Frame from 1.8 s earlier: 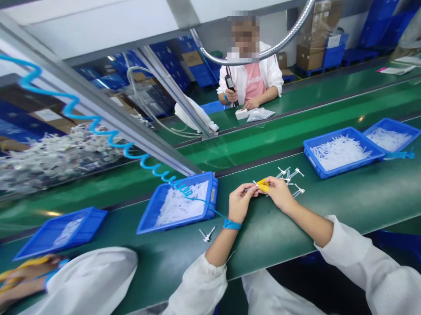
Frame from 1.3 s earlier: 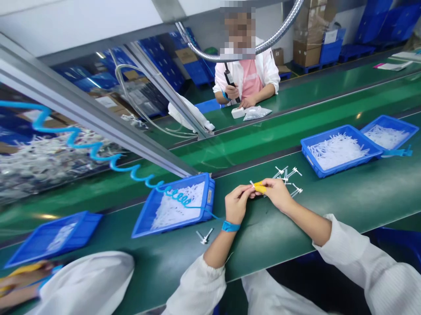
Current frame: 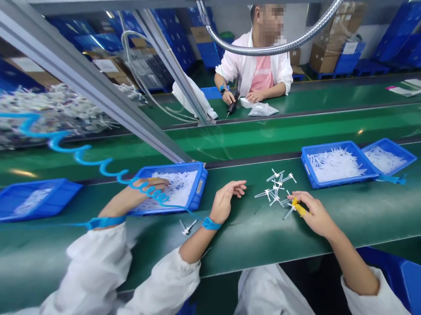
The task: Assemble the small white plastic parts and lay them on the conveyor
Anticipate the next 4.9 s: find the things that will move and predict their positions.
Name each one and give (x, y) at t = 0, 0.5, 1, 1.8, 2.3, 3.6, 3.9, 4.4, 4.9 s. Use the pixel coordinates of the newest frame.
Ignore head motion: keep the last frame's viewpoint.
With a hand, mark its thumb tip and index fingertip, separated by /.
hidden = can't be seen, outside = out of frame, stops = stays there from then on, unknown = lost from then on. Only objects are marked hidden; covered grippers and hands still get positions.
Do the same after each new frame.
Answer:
white plastic connector with clear tubes: (291, 209) (305, 225) (313, 218) stops
white plastic connector with clear tubes: hidden hidden hidden (280, 201) (281, 207) (284, 212) stops
left hand: (232, 186)/(246, 183) (244, 190)/(253, 189) (280, 210)/(289, 200) (279, 204)/(283, 202) (286, 210)/(283, 206) (287, 214)/(283, 211) stops
right hand: (299, 208)/(292, 205) (315, 225)/(310, 223) (300, 193)/(291, 185) (295, 207)/(287, 202) (325, 166)/(321, 165) (289, 214)/(291, 212) (287, 215)/(291, 214) (285, 216)/(289, 216) (288, 217)/(288, 217)

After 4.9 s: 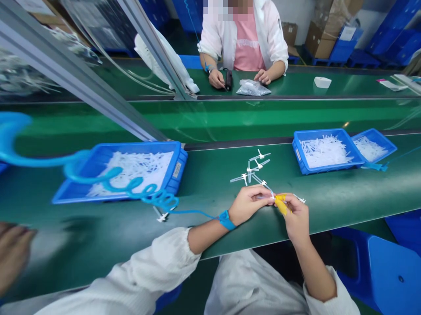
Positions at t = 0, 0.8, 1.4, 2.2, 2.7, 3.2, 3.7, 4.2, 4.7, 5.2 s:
white plastic connector with clear tubes: (273, 198) (273, 197) (273, 200) (270, 195) (274, 170) (277, 173) stops
white plastic connector with clear tubes: hidden hidden hidden hidden (284, 207) (274, 213) (273, 207) (272, 200) (273, 201) (274, 205)
short clear plastic tube: hidden hidden hidden hidden hidden hidden hidden (339, 142) (283, 205) (281, 204)
left hand: (276, 201)/(273, 199) (276, 200)/(274, 198) (269, 203)/(275, 205) (273, 202)/(274, 191) (279, 225)/(290, 214) (278, 218)/(277, 215) (276, 210)/(278, 212) (274, 201)/(276, 201) (276, 205)/(274, 199) (278, 206)/(274, 202)
right hand: (276, 202)/(276, 203) (275, 202)/(276, 202) (277, 203)/(277, 200) (279, 201)/(278, 200) (280, 174)/(277, 162) (322, 148)/(322, 145) (324, 150)/(321, 146) (338, 143)/(336, 142) (281, 207)/(283, 205) (279, 207)/(283, 205)

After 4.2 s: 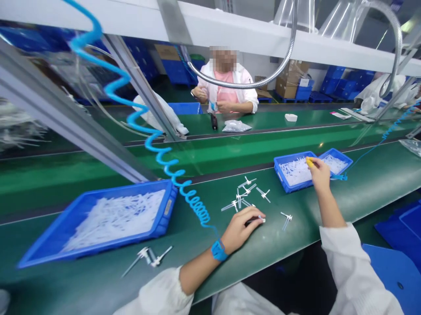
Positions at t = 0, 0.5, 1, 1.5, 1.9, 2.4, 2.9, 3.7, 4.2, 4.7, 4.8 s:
white plastic connector with clear tubes: (287, 219) (287, 219) (287, 219) (287, 219) (287, 219) (287, 219) (287, 219) (288, 217) (277, 222) (259, 220) (256, 216)
white plastic connector with clear tubes: (261, 220) (263, 221) (265, 225) (264, 225) (263, 227) (263, 224) (263, 225) (250, 198) stops
short clear plastic tube: (307, 161) (272, 222) (270, 222) (270, 221) (267, 224) hidden hidden hidden hidden hidden hidden
left hand: (263, 220)/(265, 220) (266, 223)/(263, 219) (267, 224)/(264, 222) (268, 226)/(263, 226) (266, 226)/(264, 227) (267, 225)/(264, 225) (263, 225)/(264, 219) (253, 212)/(253, 197) (267, 232)/(267, 218) (261, 219)/(259, 217) (257, 217)/(256, 217)
right hand: (307, 163)/(306, 162) (270, 225)/(272, 223) (268, 226)/(272, 223) (265, 228)/(272, 228) (264, 229)/(270, 229) (266, 227)/(267, 225) (268, 228)/(267, 221) (297, 220)/(295, 214) (278, 226)/(277, 223) (265, 230)/(264, 219) (266, 231)/(265, 216)

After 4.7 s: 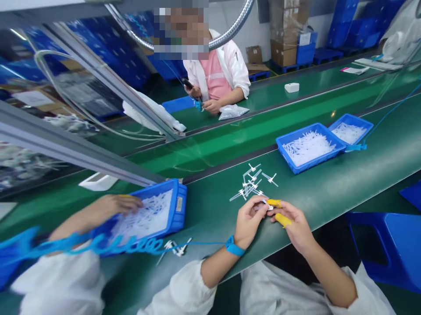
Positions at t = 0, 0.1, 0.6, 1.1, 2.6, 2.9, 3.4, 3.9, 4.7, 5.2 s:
white plastic connector with clear tubes: (268, 205) (264, 202) (260, 211) (258, 211) (256, 210) (257, 213) (257, 211) (256, 211) (255, 212) (259, 209)
left hand: (268, 205)/(267, 202) (264, 203)/(263, 203) (268, 208)/(270, 206) (267, 207)/(266, 206) (262, 207)/(265, 207) (263, 210)/(264, 212) (265, 209)/(268, 205) (265, 213)/(266, 215) (264, 207)/(266, 209) (267, 208)/(268, 206)
right hand: (274, 215)/(272, 204) (275, 216)/(273, 201) (270, 230)/(266, 200) (268, 230)/(261, 204) (268, 230)/(260, 209) (271, 229)/(259, 213) (270, 228)/(259, 205) (268, 227)/(255, 208) (263, 232)/(260, 203) (268, 225)/(268, 197)

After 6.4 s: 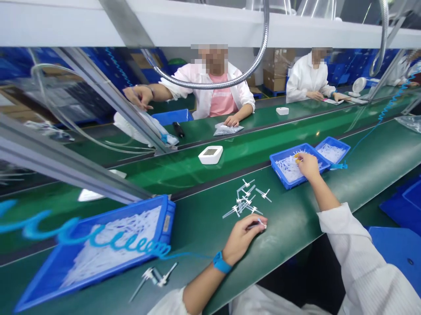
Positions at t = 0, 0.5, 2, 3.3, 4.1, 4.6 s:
right hand: (298, 161)/(295, 158) (274, 218)/(274, 217) (268, 225)/(280, 229) (267, 224)/(268, 220) (267, 226)/(268, 227) (266, 229)/(268, 231)

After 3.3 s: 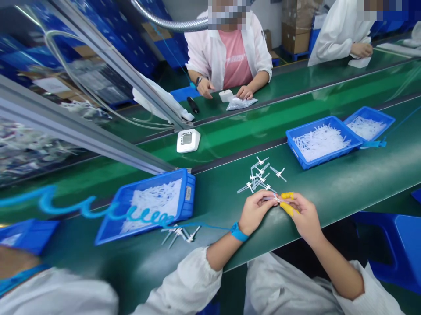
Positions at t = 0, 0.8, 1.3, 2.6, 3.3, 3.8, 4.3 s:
white plastic connector with clear tubes: (276, 199) (279, 204) (279, 207) hidden (283, 203) (283, 206) (283, 203)
left hand: (279, 201)/(278, 200) (280, 204)/(279, 201) (280, 206)/(281, 204) (215, 226)/(216, 227) (267, 208)/(261, 188) unknown
right hand: (281, 203)/(282, 198) (281, 205)/(281, 205) (279, 208)/(281, 210) (287, 204)/(283, 199) stops

